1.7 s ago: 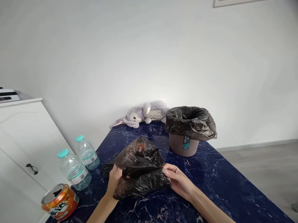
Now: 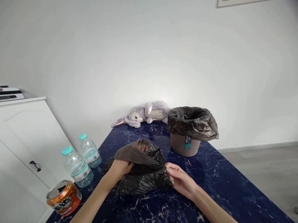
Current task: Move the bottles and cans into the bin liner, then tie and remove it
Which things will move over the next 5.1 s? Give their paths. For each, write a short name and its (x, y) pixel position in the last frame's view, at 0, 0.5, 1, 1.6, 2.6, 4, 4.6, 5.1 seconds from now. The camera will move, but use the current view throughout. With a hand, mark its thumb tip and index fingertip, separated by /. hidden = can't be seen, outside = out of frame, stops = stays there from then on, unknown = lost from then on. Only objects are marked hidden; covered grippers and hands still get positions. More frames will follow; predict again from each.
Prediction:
loose black plastic bag: (142, 168) (143, 180) (149, 183) (150, 183) (152, 186) (161, 210) (165, 211) (176, 209)
orange soda can: (140, 147) (142, 150) (147, 169) (148, 175) hidden (93, 178) stops
left hand: (135, 161)/(137, 153) (137, 151)/(136, 146) (130, 175)/(127, 178) (143, 183)/(147, 181) unknown
right hand: (167, 168)/(165, 174) (160, 170)/(159, 158) (168, 169)/(167, 158) (169, 169)/(168, 159) (173, 168)/(172, 160) outside/(190, 198) (207, 199)/(204, 186) (226, 192)/(225, 190)

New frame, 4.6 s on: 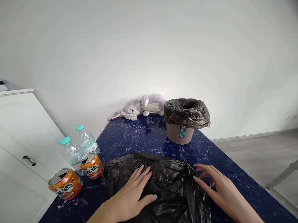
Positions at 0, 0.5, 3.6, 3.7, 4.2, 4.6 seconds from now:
loose black plastic bag: (161, 189) (170, 185) (156, 180) (158, 176) (168, 174) (169, 176)
right hand: (196, 177)/(194, 167) (212, 167)/(211, 167) (198, 171)/(192, 169) (198, 172)/(193, 170) (187, 175)/(183, 157) (182, 179)/(177, 160)

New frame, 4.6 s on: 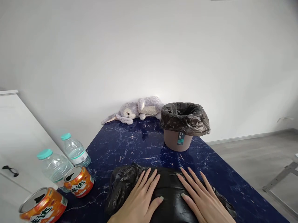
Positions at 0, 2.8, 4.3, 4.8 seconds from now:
loose black plastic bag: (168, 193) (194, 200) (188, 198) (190, 211)
left hand: (160, 198)/(162, 174) outside outside/(183, 200) outside/(175, 222)
right hand: (183, 196)/(177, 174) (242, 203)/(228, 178) unknown

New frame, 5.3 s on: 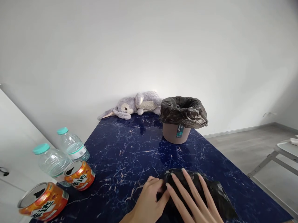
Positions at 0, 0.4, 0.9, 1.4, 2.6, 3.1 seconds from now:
loose black plastic bag: (198, 193) (193, 190) (190, 183) (206, 161) (204, 156) (204, 156)
left hand: (170, 185)/(165, 199) (166, 182)/(164, 172) (160, 175)/(161, 171) (160, 176)/(162, 174) (173, 201)/(174, 174) (171, 197)/(172, 172)
right hand: (168, 219)/(165, 186) (173, 203)/(169, 179) (177, 191)/(171, 170) (199, 169)/(192, 154) (186, 202)/(178, 177) (202, 205)/(189, 178)

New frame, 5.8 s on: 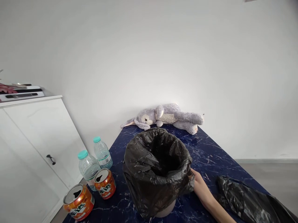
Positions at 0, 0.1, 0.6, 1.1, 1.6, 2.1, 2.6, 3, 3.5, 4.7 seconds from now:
clear bottle with teal cap: (103, 154) (103, 154) (103, 154) (102, 154) (112, 111) (147, 145) (150, 155) (151, 168) stops
right hand: (180, 171)/(175, 170) (180, 171)/(175, 170) (180, 170)/(177, 173) (179, 171)/(173, 170) (178, 172)/(173, 172) (178, 172)/(173, 174) (179, 169)/(174, 174) (179, 169)/(174, 177) (179, 170)/(175, 178) (178, 172)/(176, 180)

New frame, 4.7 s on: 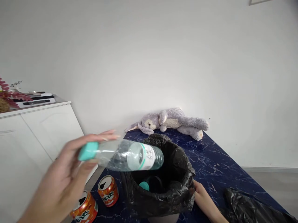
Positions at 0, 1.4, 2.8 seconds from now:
orange soda can: (109, 191) (109, 191) (139, 159)

